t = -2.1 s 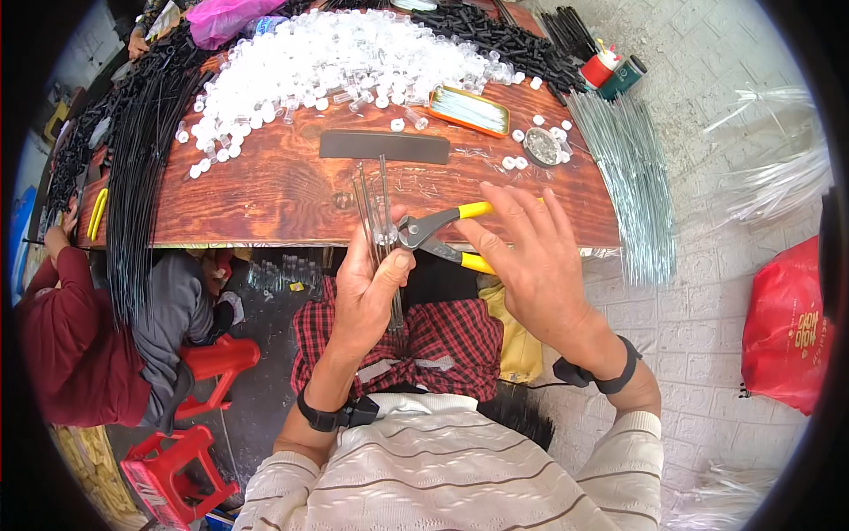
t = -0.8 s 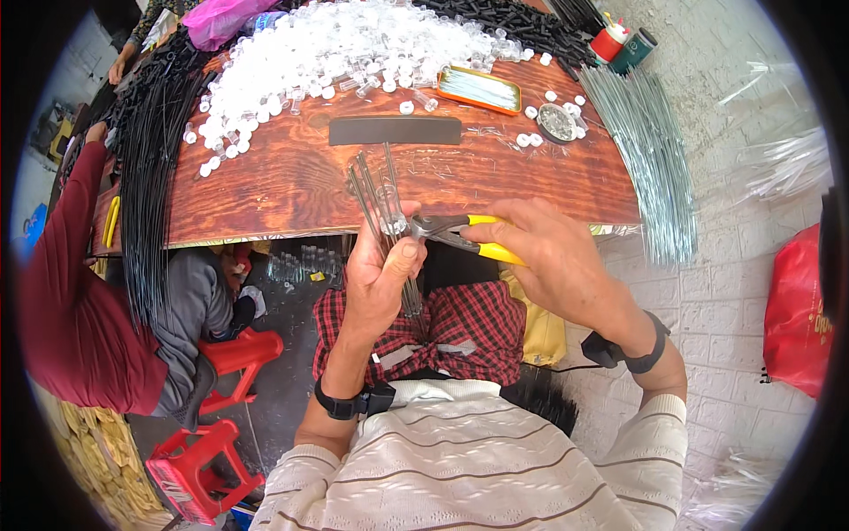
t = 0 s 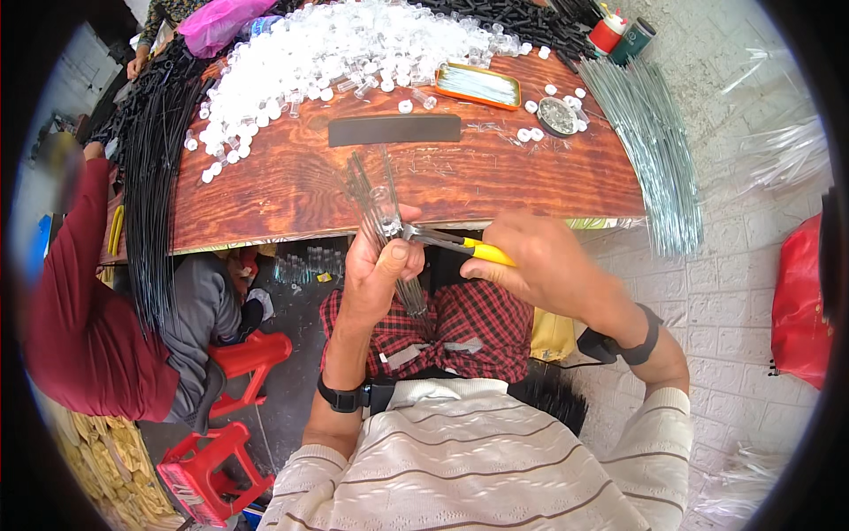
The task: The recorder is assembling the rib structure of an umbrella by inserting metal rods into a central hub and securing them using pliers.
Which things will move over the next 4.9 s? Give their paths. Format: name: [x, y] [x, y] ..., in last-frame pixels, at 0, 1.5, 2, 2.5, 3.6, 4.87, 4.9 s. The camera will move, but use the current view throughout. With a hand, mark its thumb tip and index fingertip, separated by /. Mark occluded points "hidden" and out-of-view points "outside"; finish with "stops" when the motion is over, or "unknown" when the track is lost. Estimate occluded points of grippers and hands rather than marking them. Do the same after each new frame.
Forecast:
yellow-handled pliers: [459, 244] [486, 314] [482, 313] [492, 313] [488, 301] [471, 249] [470, 252]
metal umbrella ribs with clear hub: [390, 231] [420, 309] [419, 297] [432, 301] [410, 256] [391, 222] [390, 222]
left hand: [399, 245]/[410, 212] [449, 342]/[473, 308] [453, 331]/[473, 292] [468, 337]/[481, 295] [427, 287]/[447, 247] [402, 231]/[423, 201] [398, 230]/[420, 200]
right hand: [471, 279]/[494, 255] [483, 331]/[476, 324] [474, 330]/[470, 325] [486, 326]/[483, 320] [510, 290]/[527, 348] [492, 299]/[510, 242] [490, 302]/[509, 246]

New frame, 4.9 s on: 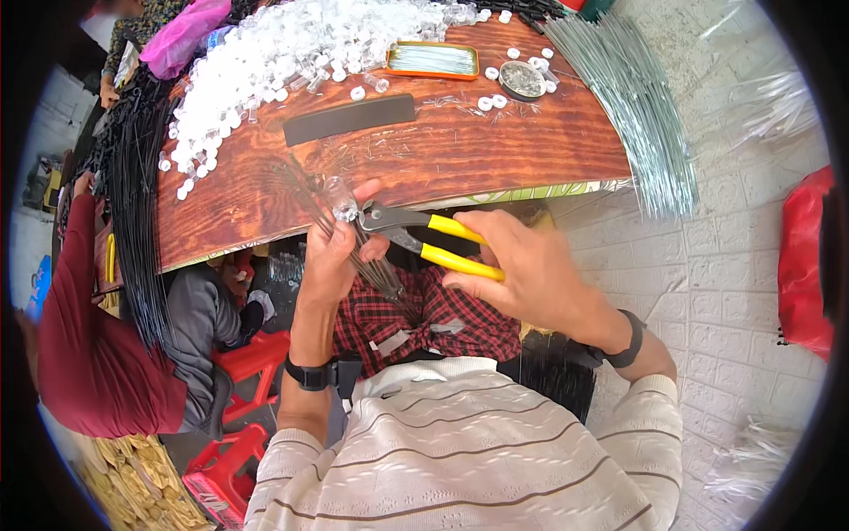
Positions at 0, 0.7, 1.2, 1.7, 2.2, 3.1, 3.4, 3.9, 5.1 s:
yellow-handled pliers: [426, 236] [428, 264] [400, 269] [397, 256] [409, 251] [432, 239] [438, 226] [465, 186] [523, 72]
metal umbrella ribs with clear hub: [342, 216] [351, 225] [340, 220] [333, 214] [335, 219] [342, 211] [348, 208] [351, 209] [364, 188]
left hand: [347, 224]/[374, 189] [360, 231]/[380, 202] [330, 230]/[372, 203] [329, 223]/[362, 198] [336, 221]/[364, 193] [333, 215]/[372, 189] [341, 212]/[380, 181] [337, 213]/[382, 186] [359, 191]/[394, 171]
right hand: [453, 287]/[468, 226] [480, 252]/[442, 320] [437, 258]/[410, 318] [446, 248]/[407, 305] [446, 247]/[430, 287] [453, 256]/[440, 289] [459, 253]/[457, 257] [475, 210]/[472, 205] [535, 79]/[541, 77]

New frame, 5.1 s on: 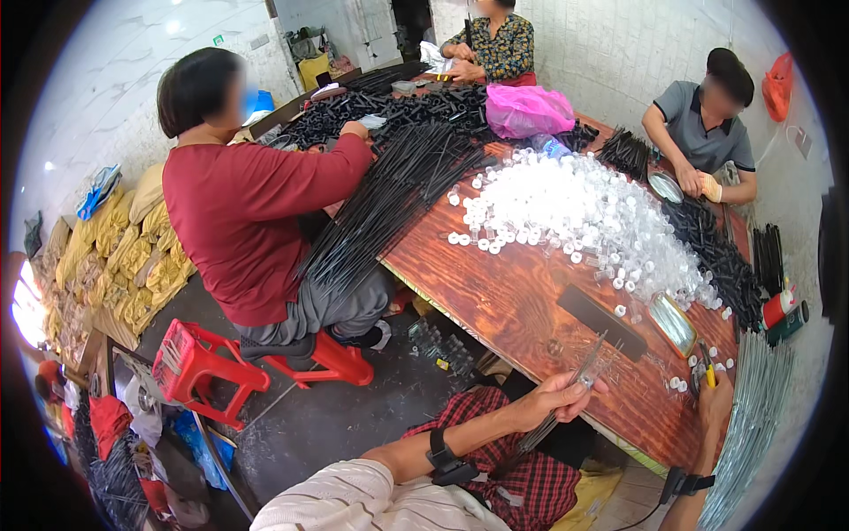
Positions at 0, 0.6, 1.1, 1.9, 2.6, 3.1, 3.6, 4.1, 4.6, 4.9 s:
yellow-handled pliers: [706, 366] [702, 370] [710, 367] [604, 447] [594, 462] [608, 441] [624, 415] [617, 407] stops
metal umbrella ribs with clear hub: [581, 382] [585, 384] [586, 395] [587, 413] [584, 415] [582, 408] [571, 390] stops
right hand: [708, 378]/[712, 378] [706, 382]/[710, 374] [712, 376]/[715, 376] [618, 440]/[626, 435] [604, 451]/[609, 444] [595, 440]/[608, 427] [601, 419]/[592, 422] [599, 409]/[591, 405] [600, 405]/[594, 396] [599, 406]/[595, 394]

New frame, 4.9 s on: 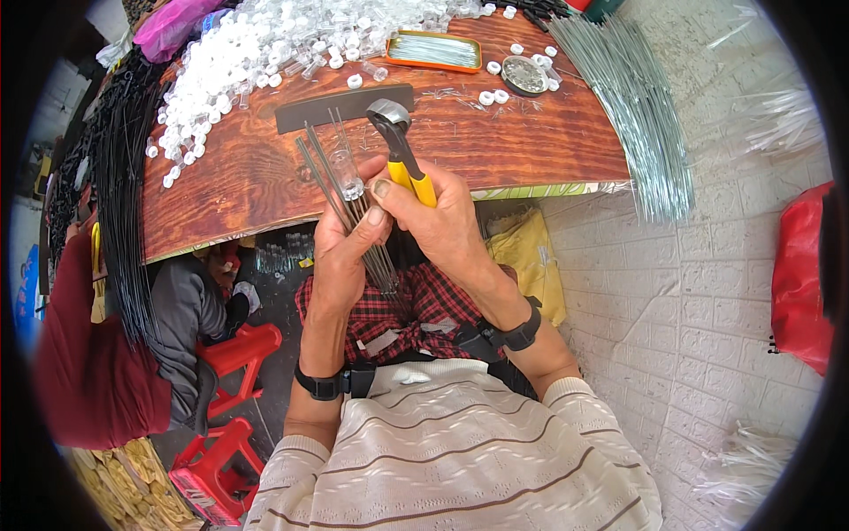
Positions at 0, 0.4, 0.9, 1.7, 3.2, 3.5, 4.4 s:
yellow-handled pliers: [406, 166] [408, 164] [408, 167] [410, 166] [410, 170] [409, 171] [391, 222]
left hand: [382, 209]/[377, 166] [381, 209]/[377, 167] [383, 208]/[377, 167] [384, 207]/[380, 169] [383, 207]/[379, 169] [383, 208]/[379, 169] [370, 205]/[377, 189]
right hand: [386, 189]/[373, 179] [386, 189]/[372, 179] [385, 186]/[373, 180] [385, 184]/[377, 180] [383, 187]/[376, 179] [384, 187]/[376, 180] [393, 209]/[396, 196]

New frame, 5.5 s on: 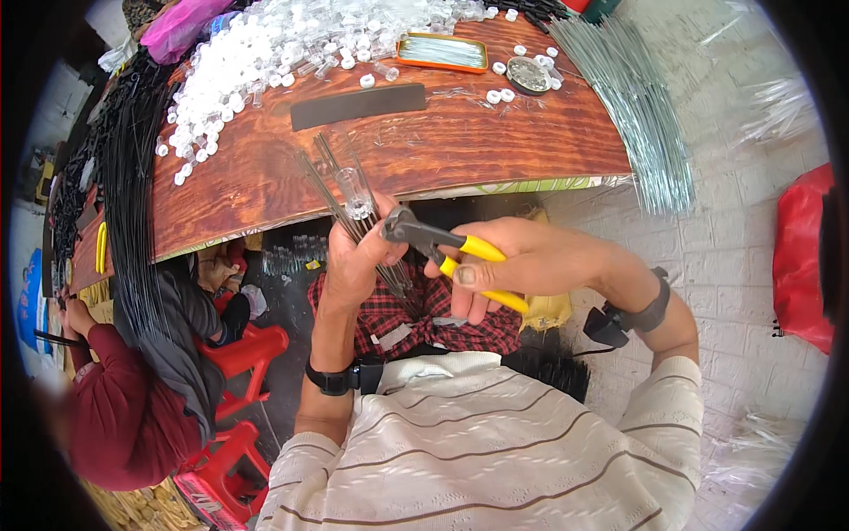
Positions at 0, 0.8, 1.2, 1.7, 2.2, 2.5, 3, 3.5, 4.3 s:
yellow-handled pliers: [455, 252] [445, 250] [432, 254] [409, 270] [391, 279] [410, 263] [445, 259] [453, 186] [454, 166]
metal umbrella ribs with clear hub: [357, 211] [358, 216] [347, 217] [336, 221] [336, 216] [347, 209] [355, 202] [359, 203] [373, 192]
left hand: [391, 221]/[392, 222] [395, 228]/[396, 221] [386, 226]/[385, 217] [373, 220]/[369, 214] [369, 217]/[365, 214] [385, 214]/[383, 208] [390, 203]/[385, 204] [393, 207]/[394, 211] [388, 201]/[396, 164]
right hand: [456, 266]/[444, 273] [452, 264]/[440, 288] [428, 271]/[433, 292] [416, 275]/[399, 311] [405, 288]/[371, 318] [428, 267]/[377, 296] [458, 279]/[411, 280] [427, 211]/[430, 185] [412, 186]/[415, 159]

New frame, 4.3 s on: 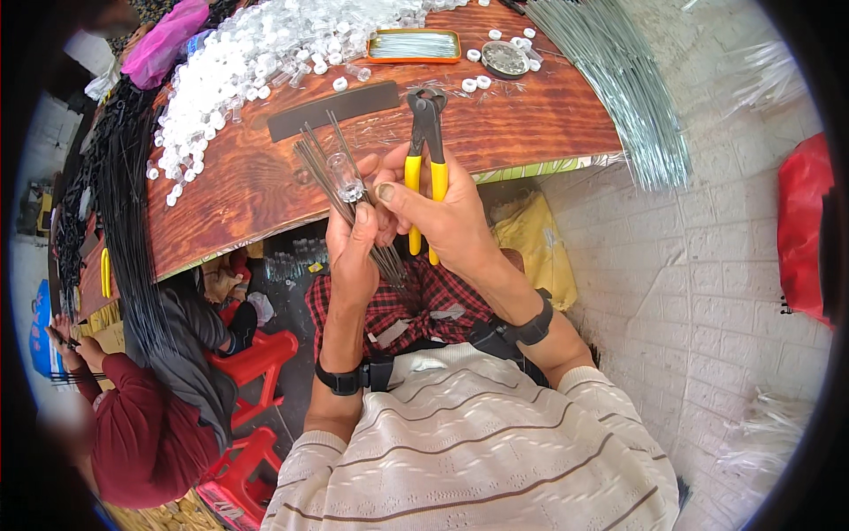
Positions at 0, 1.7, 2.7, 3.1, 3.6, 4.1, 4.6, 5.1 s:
yellow-handled pliers: [426, 162] [441, 222] [430, 212] [430, 213] [435, 208] [446, 194] [445, 196] [445, 206]
metal umbrella ribs with clear hub: [350, 195] [353, 190] [354, 188] [354, 188] [359, 187] [369, 186] [365, 191] [360, 192]
left hand: [364, 204]/[372, 164] [356, 197]/[380, 161] [363, 196]/[385, 175] [362, 193]/[382, 175] [373, 193]/[387, 177] [383, 192]/[391, 175] [380, 196]/[391, 182] [370, 197]/[391, 188]
right hand: [384, 187]/[387, 159] [431, 230]/[419, 224] [430, 237]/[407, 212] [431, 234]/[410, 216] [449, 223]/[426, 203] [464, 210]/[455, 191] [456, 207]/[450, 199] [444, 225]/[431, 224]

